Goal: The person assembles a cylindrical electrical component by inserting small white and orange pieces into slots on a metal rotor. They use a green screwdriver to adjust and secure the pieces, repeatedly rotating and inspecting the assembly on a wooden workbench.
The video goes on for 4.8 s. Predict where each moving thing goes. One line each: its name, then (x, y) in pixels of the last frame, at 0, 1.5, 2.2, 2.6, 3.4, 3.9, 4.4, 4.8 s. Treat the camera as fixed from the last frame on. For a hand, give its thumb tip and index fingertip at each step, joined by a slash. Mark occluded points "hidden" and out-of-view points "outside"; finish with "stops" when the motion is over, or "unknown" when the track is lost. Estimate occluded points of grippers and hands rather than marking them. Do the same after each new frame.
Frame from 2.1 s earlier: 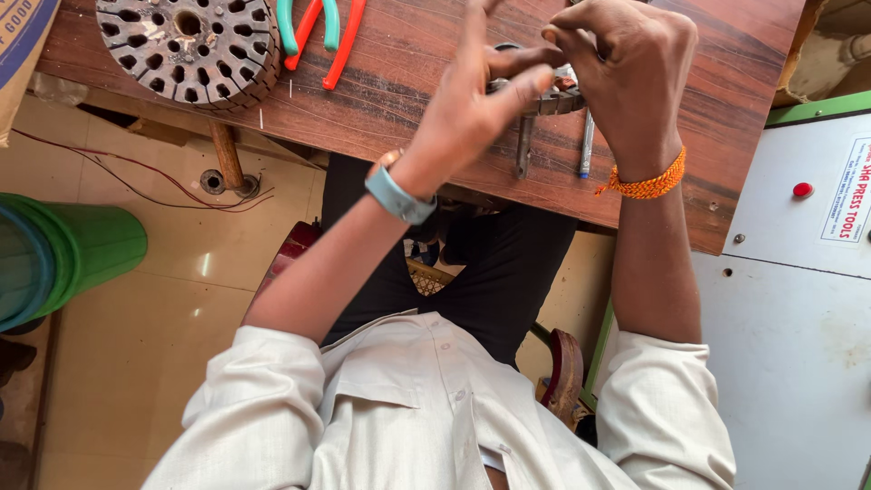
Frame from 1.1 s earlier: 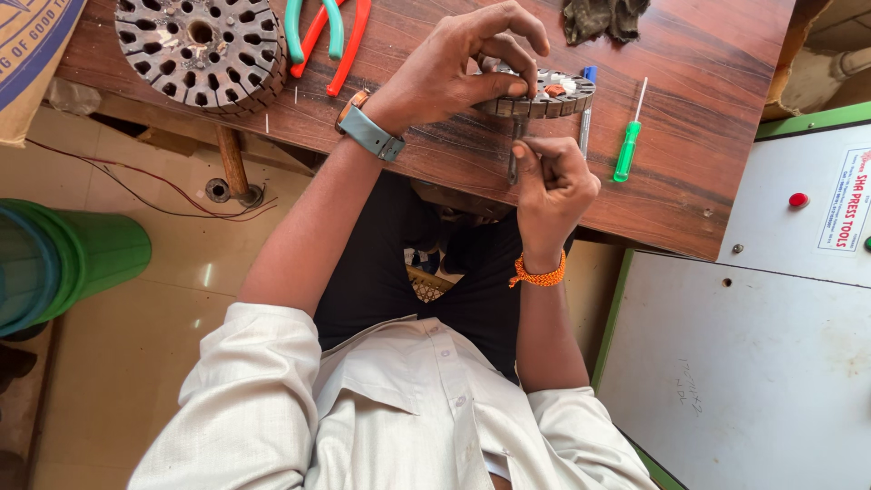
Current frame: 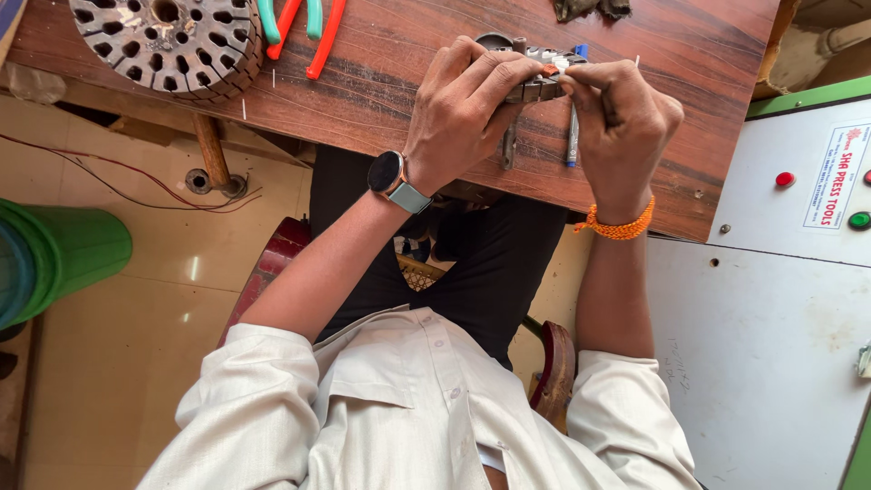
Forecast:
thin copper wire: hidden (519, 110) hidden hidden hidden (533, 97) (527, 116) (522, 121)
left hand: (522, 98)/(537, 61) (535, 74)/(537, 43) (517, 94)/(537, 59) (522, 94)/(541, 61) (532, 65)/outside (530, 61)/(547, 13) (528, 67)/(537, 41) (532, 55)/(549, 25)
right hand: (566, 71)/(576, 74) (509, 132)/(516, 144) (575, 97)/(580, 97) (575, 75)/(584, 79) (558, 18)/(562, 15) (529, 108)/(538, 122) (520, 135)/(531, 149) (517, 149)/(524, 152)

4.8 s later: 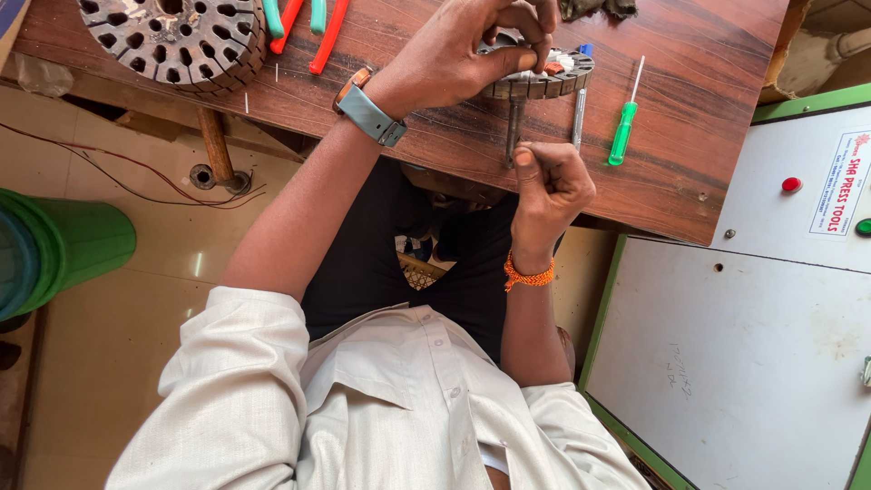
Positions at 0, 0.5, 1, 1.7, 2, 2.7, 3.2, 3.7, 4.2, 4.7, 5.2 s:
thin copper wire: (525, 120) hidden hidden hidden hidden (538, 94) (525, 110) hidden hidden hidden (529, 82)
left hand: (536, 53)/(553, 23) (536, 103)/(530, 46) (519, 99)/(536, 57) (527, 103)/(537, 67) (541, 104)/(517, 21) (534, 72)/(547, 38) (533, 74)/(542, 39) (536, 97)/(546, 55) (521, 94)/(535, 51) (533, 93)/outside (539, 54)/(539, 40)
right hand: (519, 148)/(527, 152) (520, 154)/(524, 158) (578, 113)/(575, 114) (580, 29)/(591, 35) (552, 10)/(565, 8) (536, 109)/(544, 126) (518, 133)/(524, 143) (579, 118)/(584, 114) (568, 69)/(578, 76) (555, 13)/(566, 12) (528, 92)/(540, 102)

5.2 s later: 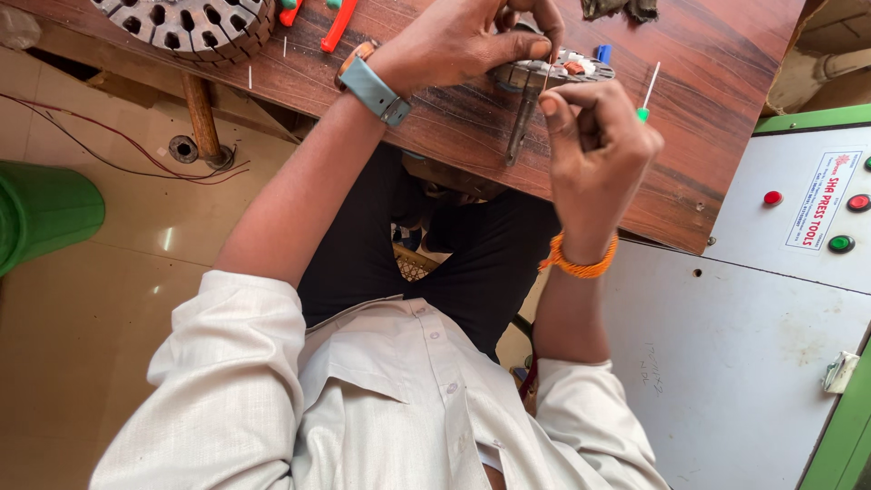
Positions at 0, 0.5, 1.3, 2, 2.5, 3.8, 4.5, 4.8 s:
thin copper wire: (547, 79) (544, 101) (563, 122) (578, 139) hidden hidden (550, 108) hidden
left hand: (559, 51)/(559, 36) (554, 53)/(560, 38) (541, 117)/(574, 54) (543, 92)/(558, 55) (539, 92)/(557, 59) (557, 96)/outside (550, 73)/(571, 35) (555, 113)/(573, 44)
right hand: (546, 90)/(555, 101) (537, 127)/(538, 135) (532, 151)/(532, 156) (596, 168)/(595, 158) (630, 151)/(611, 148) (608, 1)/outside (548, 130)/(531, 143) (537, 153)/(526, 156)

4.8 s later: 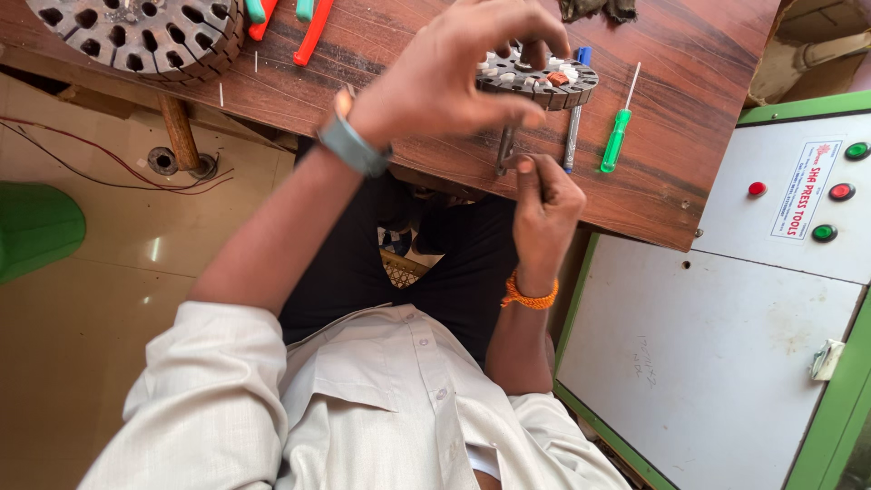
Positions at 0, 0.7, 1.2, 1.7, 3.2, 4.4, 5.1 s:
left hand: (536, 118)/(551, 48) (525, 96)/(536, 57) (536, 65)/outside (531, 62)/(549, 6) (539, 59)/(538, 42) (519, 91)/(536, 57) (515, 91)/(521, 65)
right hand: (521, 156)/(511, 160) (592, 77)/(594, 82) (561, 10)/(570, 0) (540, 114)/(547, 127) (563, 32)/(574, 32) (555, 127)/(561, 128) (567, 54)/(582, 59)

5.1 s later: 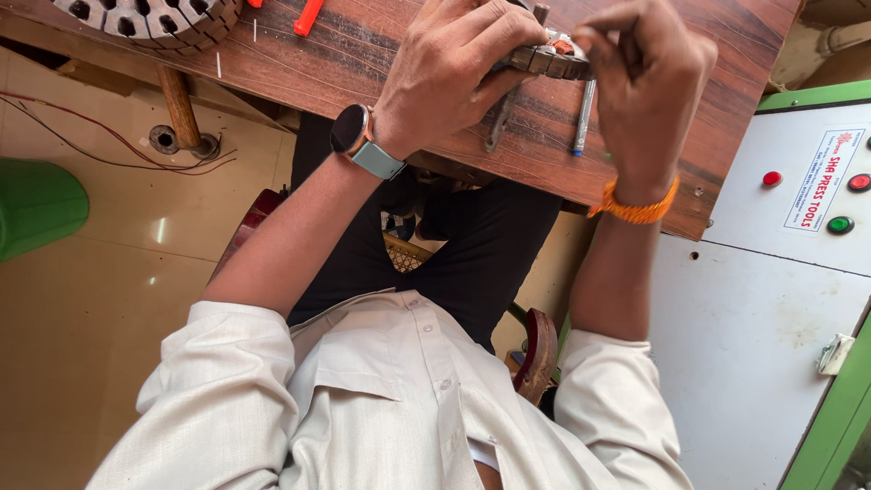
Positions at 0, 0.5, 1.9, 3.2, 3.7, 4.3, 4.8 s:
left hand: (525, 69)/(533, 39) (554, 22)/(563, 20) (546, 82)/(568, 4) (536, 69)/(553, 23) (545, 77)/(554, 10) (552, 24)/outside (546, 22)/outside
right hand: (581, 29)/(598, 35) outside/(630, 20) (539, 116)/(538, 116) (591, 79)/(604, 86) outside/(608, 8) (575, 16)/(585, 29) (516, 97)/(517, 106)

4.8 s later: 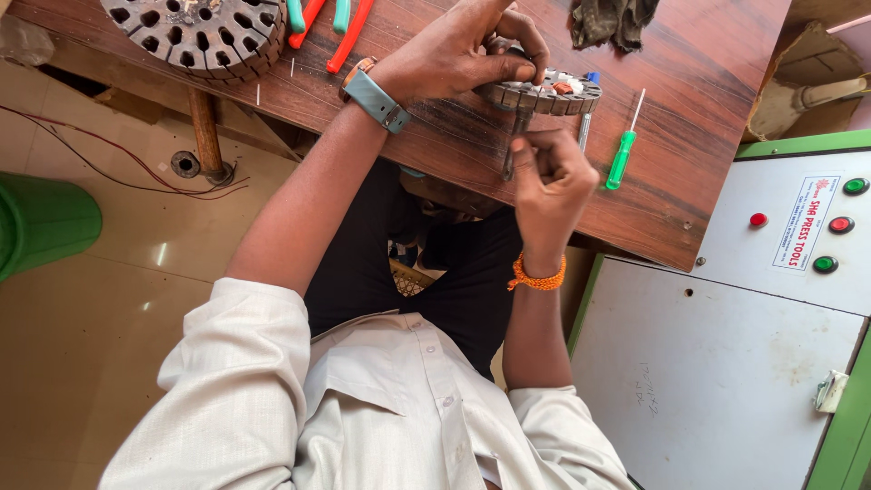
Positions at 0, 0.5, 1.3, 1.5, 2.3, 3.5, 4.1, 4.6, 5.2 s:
thin copper wire: (528, 117) hidden hidden hidden (552, 116) hidden hidden hidden hidden
left hand: (546, 70)/outside (545, 115)/(567, 79) (554, 93)/outside (555, 73)/(550, 9) (557, 80)/(557, 51) (539, 117)/(554, 77) (542, 121)/(557, 81) (553, 85)/(551, 62) (551, 130)/(571, 73)
right hand: (518, 135)/(519, 142) (587, 142)/(592, 143) (573, 46)/(580, 52) (566, 55)/(582, 61) (555, 141)/(560, 155) (579, 117)/(590, 124) (590, 51)/(595, 53) (579, 78)/(596, 88) (540, 158)/(543, 167)

